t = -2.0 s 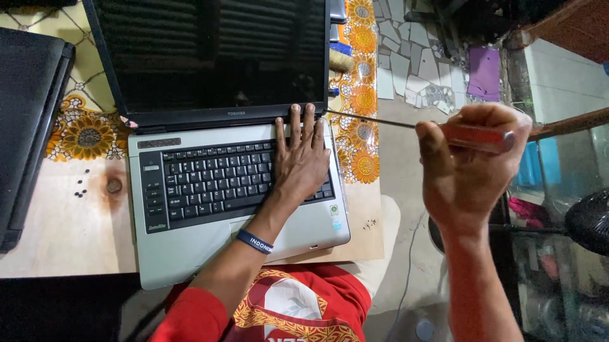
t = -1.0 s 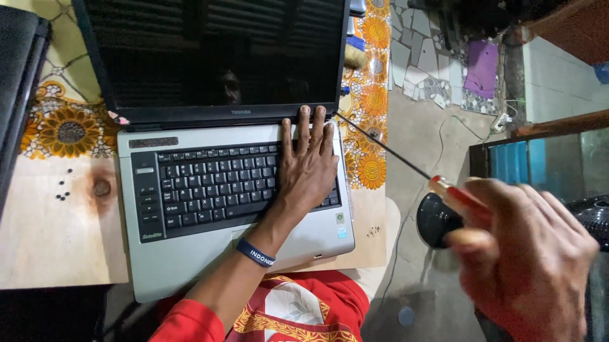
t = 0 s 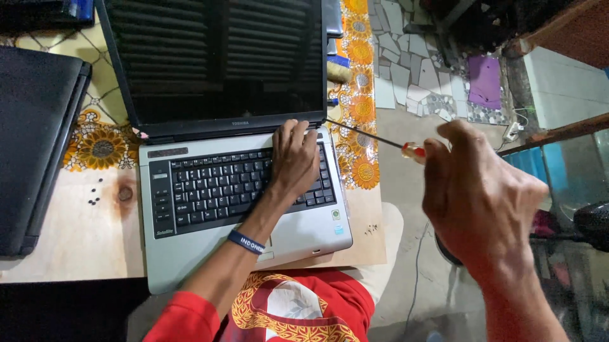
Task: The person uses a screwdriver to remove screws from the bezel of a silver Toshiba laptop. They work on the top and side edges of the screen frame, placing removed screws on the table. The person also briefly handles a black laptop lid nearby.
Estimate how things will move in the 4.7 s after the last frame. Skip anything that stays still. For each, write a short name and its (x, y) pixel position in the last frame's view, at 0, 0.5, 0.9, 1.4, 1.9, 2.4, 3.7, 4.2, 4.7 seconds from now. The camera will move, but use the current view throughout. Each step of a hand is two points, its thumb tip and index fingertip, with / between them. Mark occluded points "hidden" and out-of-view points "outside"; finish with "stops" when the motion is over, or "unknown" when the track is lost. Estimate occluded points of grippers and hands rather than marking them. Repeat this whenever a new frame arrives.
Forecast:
long red-handled screwdriver: (398, 146) (390, 135) (394, 125) (405, 126) (401, 126) (403, 121) (449, 151) (445, 160) (444, 164)
left hand: (311, 146)/(314, 135) (328, 122)/(340, 127) (353, 116)/(387, 77) (410, 138)/(385, 128) (388, 132)/(375, 127) (394, 131)/(378, 122) (315, 116)/(321, 121) (329, 114)/(327, 108) (328, 112)/(329, 113)
right hand: (432, 143)/(443, 132) (420, 144)/(458, 113) (429, 128)/(444, 105) (437, 114)/(450, 111) (413, 127)/(450, 127) (423, 118)/(456, 112) (472, 150)/(493, 143) unknown

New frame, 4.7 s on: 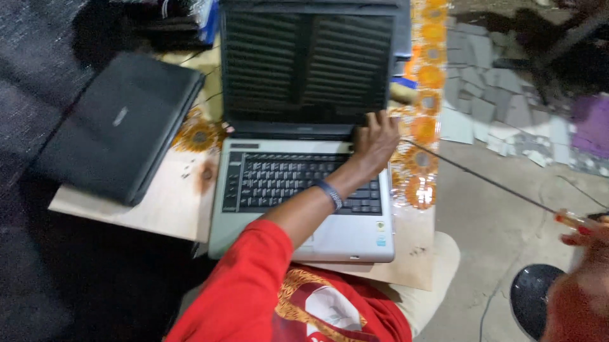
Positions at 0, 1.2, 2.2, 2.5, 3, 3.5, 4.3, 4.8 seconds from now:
long red-handled screwdriver: (514, 193) (271, 151) (152, 154) (165, 150) (142, 155) (160, 160) (158, 159) (160, 154)
left hand: (388, 126)/(389, 127) (188, 184)/(188, 178) (221, 124)/(224, 115) (220, 127)/(223, 115) (220, 127)/(224, 116) (227, 128)/(226, 116) (228, 129)/(227, 116) (232, 135)/(239, 127)
right hand: (600, 238)/(595, 230) (304, 162)/(324, 158) (166, 177)/(160, 165) (163, 163)/(190, 155) (158, 183)/(144, 183) (192, 166)/(157, 165) (173, 165)/(163, 140) (173, 165)/(189, 142)

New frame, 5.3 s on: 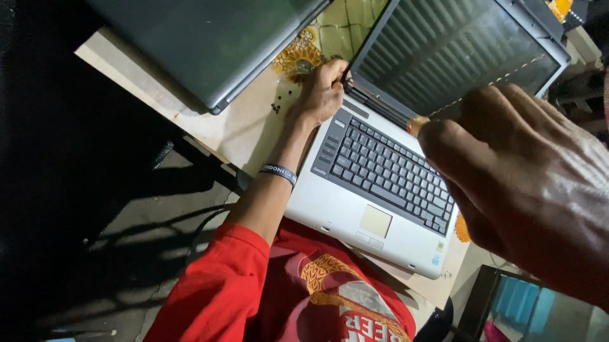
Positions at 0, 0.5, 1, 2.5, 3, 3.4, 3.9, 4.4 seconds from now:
long red-handled screwdriver: (405, 122) (419, 123) (428, 125) (423, 130) (424, 129) (428, 133) (401, 137) (414, 123)
left hand: (338, 84)/(351, 78) (336, 85)/(344, 84) (338, 87)/(347, 69) (341, 88)/(350, 64) (340, 87)/(347, 62) (341, 85)/(352, 68) (341, 87)/(353, 67) (340, 87)/(350, 61)
right hand: (429, 153)/(470, 128) (446, 157)/(455, 145) (445, 133)/(469, 126) (441, 153)/(457, 145) (462, 146)/(466, 157) (431, 187)/(498, 131) (427, 187)/(427, 143) (435, 138)/(452, 130)

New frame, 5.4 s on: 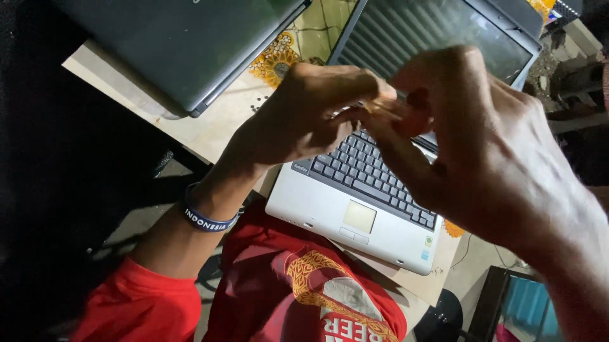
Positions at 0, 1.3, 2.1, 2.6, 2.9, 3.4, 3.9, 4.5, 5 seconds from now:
long red-handled screwdriver: (373, 105) (377, 87) (364, 110) (351, 110) (352, 125) (381, 133) (358, 121) (352, 119) (380, 116)
left hand: (379, 107)/(384, 104) (326, 47)/(322, 78) (316, 62)/(317, 82) (320, 65)/(330, 79) (319, 66)/(334, 79) (325, 72)/(335, 64) (319, 79)/(329, 57) (333, 106)/(357, 50) (367, 138)/(409, 91)
right hand: (373, 124)/(410, 87) (389, 113)/(466, 131) (364, 142)/(406, 133) (370, 158)/(372, 92) (381, 147)/(387, 124) (412, 153)/(429, 144) (387, 152)/(364, 129) (341, 150)/(381, 148) (472, 131)/(495, 115)

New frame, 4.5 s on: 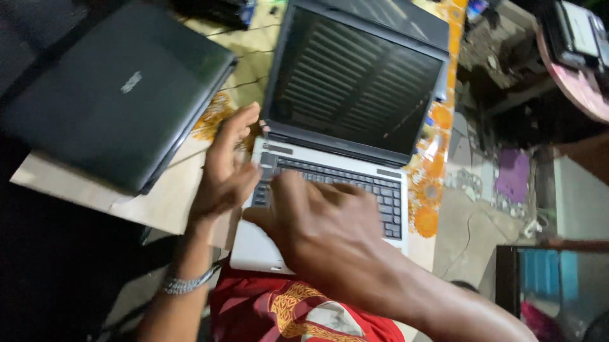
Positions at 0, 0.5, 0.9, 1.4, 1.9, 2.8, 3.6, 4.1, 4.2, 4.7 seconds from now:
long red-handled screwdriver: (262, 176) (254, 177) (272, 167) (282, 146) (250, 153) (114, 134) (203, 98) (216, 99) (219, 100) (233, 102)
black and blue screwdriver: hidden hidden hidden hidden hidden (417, 149) (470, 185) (483, 186) (427, 173) (277, 126)
left hand: (253, 161)/(259, 110) (271, 193)/(281, 154) (293, 188)/(306, 169) (320, 161)/(303, 145) (265, 132)/(246, 164) (132, 62)/(133, 57) (232, 72)/(241, 72) (258, 59)/(260, 63) (250, 70)/(251, 70) (247, 123)/(260, 113)
right hand: (243, 214)/(281, 202) (391, 147)/(406, 129) (424, 128)/(413, 146) (425, 136)/(409, 153) (422, 139)/(411, 154) (441, 168)/(438, 159) (479, 200)/(472, 197) (505, 202)/(520, 202) (444, 185)/(460, 186) (292, 135)/(296, 121)

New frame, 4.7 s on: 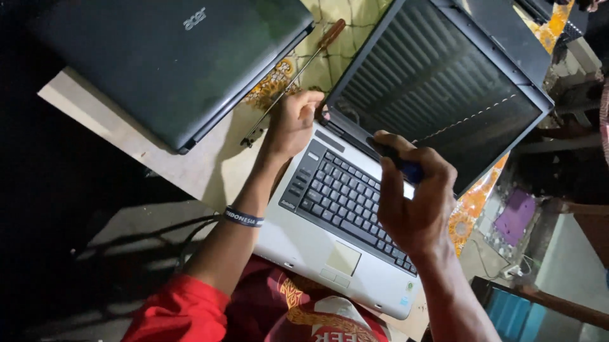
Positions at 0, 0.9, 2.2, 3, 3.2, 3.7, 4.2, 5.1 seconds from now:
long red-handled screwdriver: (295, 79) (295, 79) (295, 79) (295, 79) (295, 79) (295, 79) (290, 67) outside
black and blue screwdriver: (379, 147) (350, 155) (343, 150) (345, 154) (335, 138) (518, 234) (447, 235) hidden
left hand: (310, 108)/(326, 100) (312, 113)/(329, 99) (317, 120)/(321, 90) (317, 121)/(323, 94) (315, 121)/(322, 94) (271, 91)/(280, 90) (272, 99)/(273, 105) (440, 265)/(442, 263)
right hand: (385, 158)/(402, 147) (359, 168)/(376, 167) (355, 185)/(388, 159) (359, 196)/(363, 195) (354, 166)/(356, 166) (506, 263)/(517, 264) (445, 238)/(448, 230) outside

